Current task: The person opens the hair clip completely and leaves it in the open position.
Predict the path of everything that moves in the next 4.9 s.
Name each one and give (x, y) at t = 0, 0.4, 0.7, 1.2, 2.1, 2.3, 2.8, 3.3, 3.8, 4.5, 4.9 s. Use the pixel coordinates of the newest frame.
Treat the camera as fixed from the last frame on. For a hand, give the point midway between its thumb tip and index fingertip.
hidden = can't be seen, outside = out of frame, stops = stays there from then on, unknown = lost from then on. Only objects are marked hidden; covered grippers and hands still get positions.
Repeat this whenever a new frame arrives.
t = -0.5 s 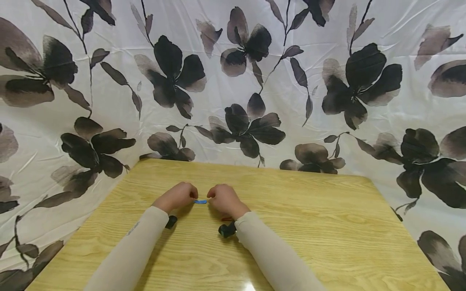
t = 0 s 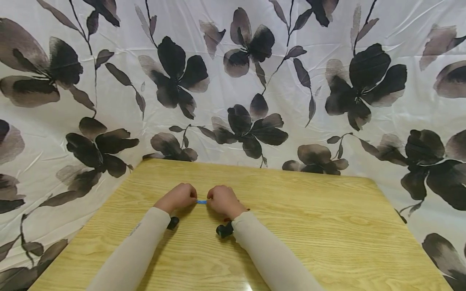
blue hair clip: (202, 202) (202, 202) (202, 202) (203, 200) (210, 192) (213, 190) (222, 189) (229, 192) (233, 198) (235, 201) (234, 202)
left hand: (191, 200) (191, 201) (191, 201) (190, 202) (198, 192) (202, 190) (212, 189) (219, 190) (224, 195) (225, 199) (225, 200)
right hand: (201, 199) (201, 201) (201, 202) (202, 199) (207, 192) (210, 190) (219, 190) (226, 191) (230, 196) (232, 200) (233, 201)

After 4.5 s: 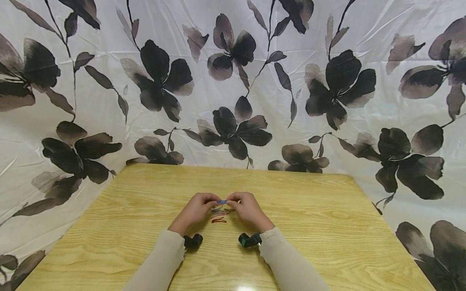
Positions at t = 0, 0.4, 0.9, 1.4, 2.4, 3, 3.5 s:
blue hair clip: (222, 202) (222, 203) (221, 204) (225, 207) (230, 211) (234, 214) (234, 215)
left hand: (213, 200) (212, 202) (212, 202) (215, 205) (220, 211) (224, 215) (223, 216)
right hand: (220, 201) (220, 202) (219, 203) (223, 204) (227, 209) (230, 212) (230, 213)

